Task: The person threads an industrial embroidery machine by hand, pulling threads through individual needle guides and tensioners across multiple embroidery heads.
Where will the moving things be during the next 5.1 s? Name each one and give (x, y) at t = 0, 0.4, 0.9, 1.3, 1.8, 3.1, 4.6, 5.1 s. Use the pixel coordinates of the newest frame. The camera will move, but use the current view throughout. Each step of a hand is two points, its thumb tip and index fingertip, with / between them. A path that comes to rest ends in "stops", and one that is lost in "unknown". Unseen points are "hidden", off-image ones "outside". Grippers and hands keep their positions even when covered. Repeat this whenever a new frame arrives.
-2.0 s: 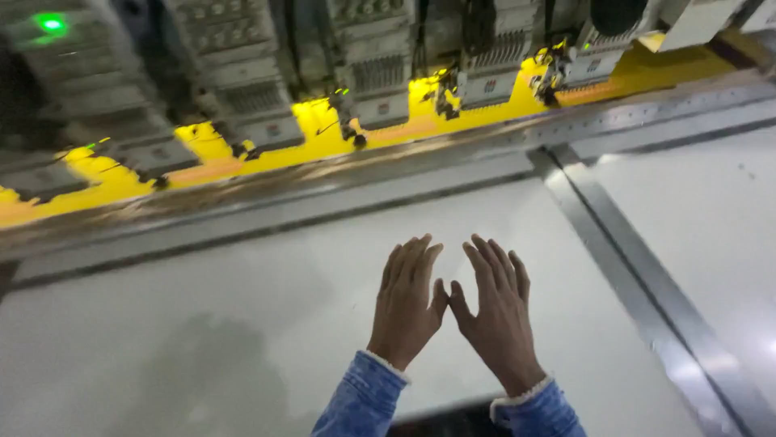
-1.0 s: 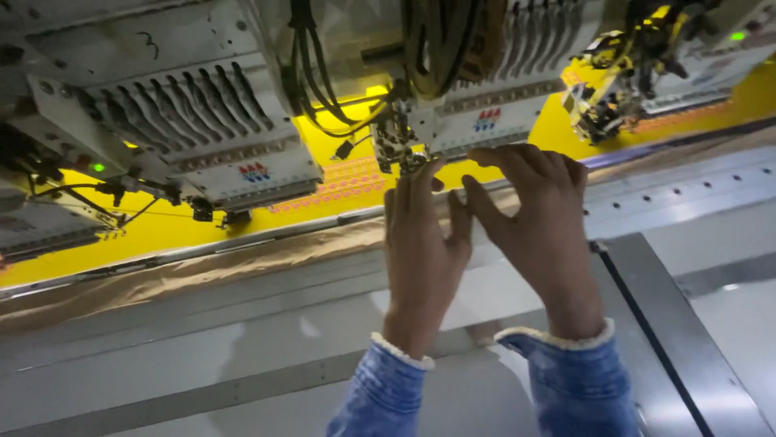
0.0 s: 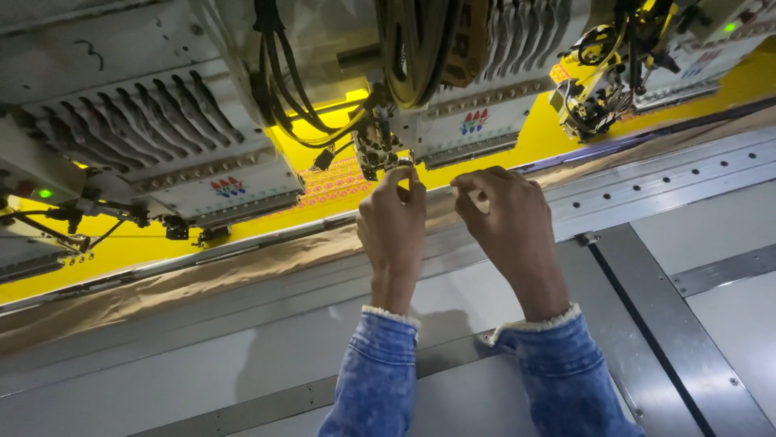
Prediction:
thin pale embroidery thread: (436, 180) (437, 181) (437, 182) (437, 182) (441, 196) (460, 174) (462, 193) (455, 214)
left hand: (412, 178)/(410, 170) (412, 190)/(412, 179) (431, 159)/(427, 146) (413, 183)/(416, 173) (417, 181)/(418, 167) (431, 181)/(432, 176) (447, 183)/(456, 195) (452, 192)/(457, 195)
right hand: (458, 194)/(455, 184) (456, 202)/(451, 190) (446, 190)/(451, 179) (466, 186)/(462, 173) (440, 216)/(449, 206) (485, 168)/(483, 162) (474, 184)/(470, 185) (467, 216)/(449, 216)

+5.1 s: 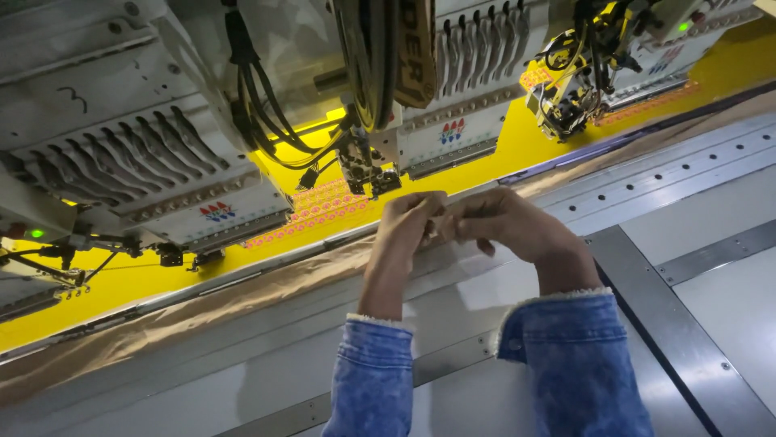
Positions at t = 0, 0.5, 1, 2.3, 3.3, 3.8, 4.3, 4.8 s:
thin pale embroidery thread: (439, 223) (463, 239) (457, 256) (441, 277) (458, 249) (413, 269) (461, 146) (445, 189)
left hand: (434, 202)/(440, 204) (471, 294)/(482, 296) (441, 189)/(459, 217) (427, 209)/(445, 227) (435, 296)/(455, 326) (423, 207)/(428, 210) (436, 209)/(443, 216) (430, 212)/(441, 221)
right hand: (449, 225)/(433, 227) (447, 190)/(437, 192) (473, 269)/(450, 280) (469, 301)/(438, 313) (451, 202)/(440, 209) (430, 277)/(413, 285) outside (509, 26)/(491, 29)

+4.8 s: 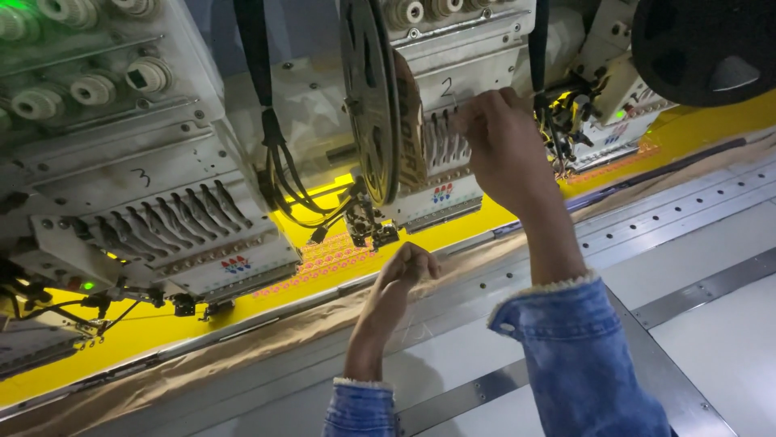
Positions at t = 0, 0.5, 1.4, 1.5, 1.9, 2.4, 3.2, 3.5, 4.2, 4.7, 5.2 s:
thin pale embroidery thread: (434, 243) (427, 270) (431, 274) (432, 275) (434, 277) (441, 275) (442, 301) (429, 283) hidden hidden hidden
left hand: (422, 262)/(432, 271) (435, 279)/(434, 283) (444, 293)/(436, 302) (444, 293)/(447, 304) (437, 288)/(433, 300) (411, 296)/(419, 304) (411, 317)/(413, 334) (405, 277)/(409, 283) (385, 313)/(389, 311) (421, 293)/(421, 307) (429, 322)/(433, 330)
right hand: (477, 120)/(464, 123) (458, 230)/(452, 232) (439, 89)/(450, 90) (442, 83)/(444, 90) (448, 104)/(438, 103) (479, 163)/(476, 161) (444, 266)/(436, 267) (450, 275)/(444, 272) (436, 110)/(438, 96) (445, 102)/(432, 87) (464, 173)/(466, 178)

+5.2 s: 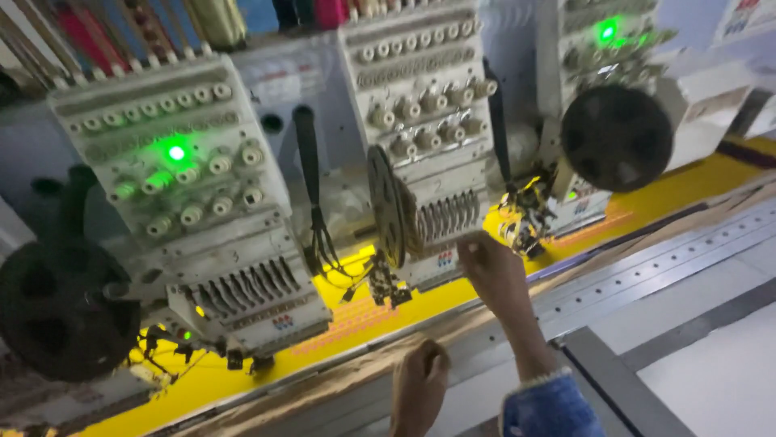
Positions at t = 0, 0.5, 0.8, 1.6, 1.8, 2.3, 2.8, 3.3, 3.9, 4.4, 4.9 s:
thin pale embroidery thread: hidden (458, 358) (439, 347) (452, 338) (460, 351) (453, 352) (459, 338) (451, 347) (448, 347) (440, 336) (431, 357)
left hand: (442, 363)/(445, 370) outside (432, 369)/(436, 375) (444, 348)/(455, 353) (458, 379)/(466, 393) (446, 318)/(457, 328) (450, 339)/(461, 340) (438, 315)/(453, 334) (442, 351)/(462, 354) (436, 353)/(457, 358) (424, 361)/(438, 362)
right hand: (459, 244)/(462, 247) (442, 326)/(445, 340) (457, 341)/(446, 343) (449, 303)/(446, 307) (448, 310)/(444, 306) (481, 424)/outside (455, 309)/(454, 313) (463, 327)/(448, 321) (441, 305)/(439, 312) (429, 293)/(423, 291) (411, 306)/(411, 305)

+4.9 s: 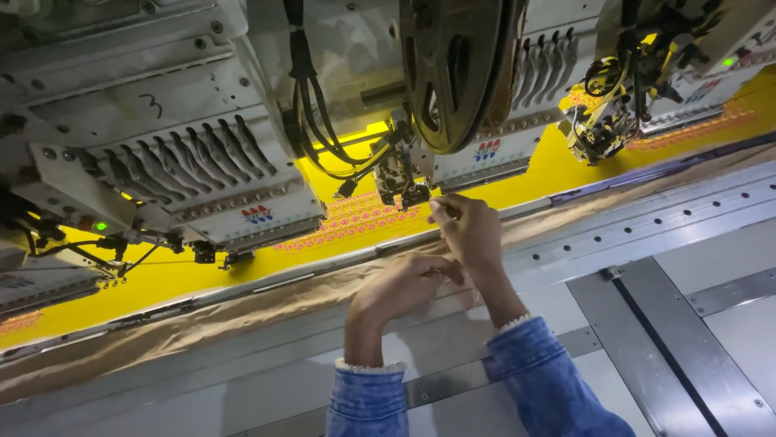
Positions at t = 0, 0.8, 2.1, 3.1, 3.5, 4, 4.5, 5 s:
thin pale embroidery thread: (451, 269) (448, 271) (441, 275) (426, 276) (428, 282) (428, 285) (425, 287) (418, 295)
left hand: (444, 276)/(462, 278) (436, 284)/(460, 289) (429, 296)/(454, 302) (427, 267)/(445, 277) (429, 270)/(449, 278) (425, 274)/(442, 281) (415, 281)/(437, 290) (418, 278)/(440, 287)
right hand: (432, 204)/(431, 201) (450, 185)/(444, 179) (456, 191)/(452, 194) (431, 209)/(428, 212) (460, 194)/(460, 204) (457, 183)/(451, 179) (424, 207)/(420, 214) (457, 189)/(456, 194)

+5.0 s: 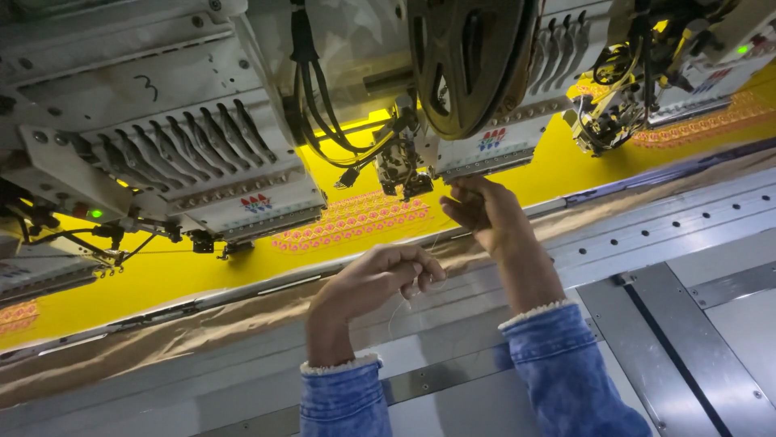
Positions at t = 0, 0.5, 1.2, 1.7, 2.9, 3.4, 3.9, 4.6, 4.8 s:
thin pale embroidery thread: (418, 285) (401, 302) (412, 293) (409, 291) (403, 312) (410, 312) (412, 318) (424, 320) (424, 325)
left hand: (419, 268)/(441, 278) (409, 277)/(427, 288) (414, 275)/(437, 283) (420, 268)/(439, 273) (424, 280)/(444, 289) (438, 281)/(458, 289) (448, 290)/(465, 303) (470, 286)/(477, 295) (468, 294)/(468, 306)
right hand: (459, 179)/(458, 183) (445, 179)/(446, 182) (452, 197)/(450, 198) (461, 173)/(459, 175) (487, 181)/(484, 186) (518, 160)/(520, 169) (524, 169)/(523, 177) (548, 160)/(550, 163) (546, 167)/(541, 172)

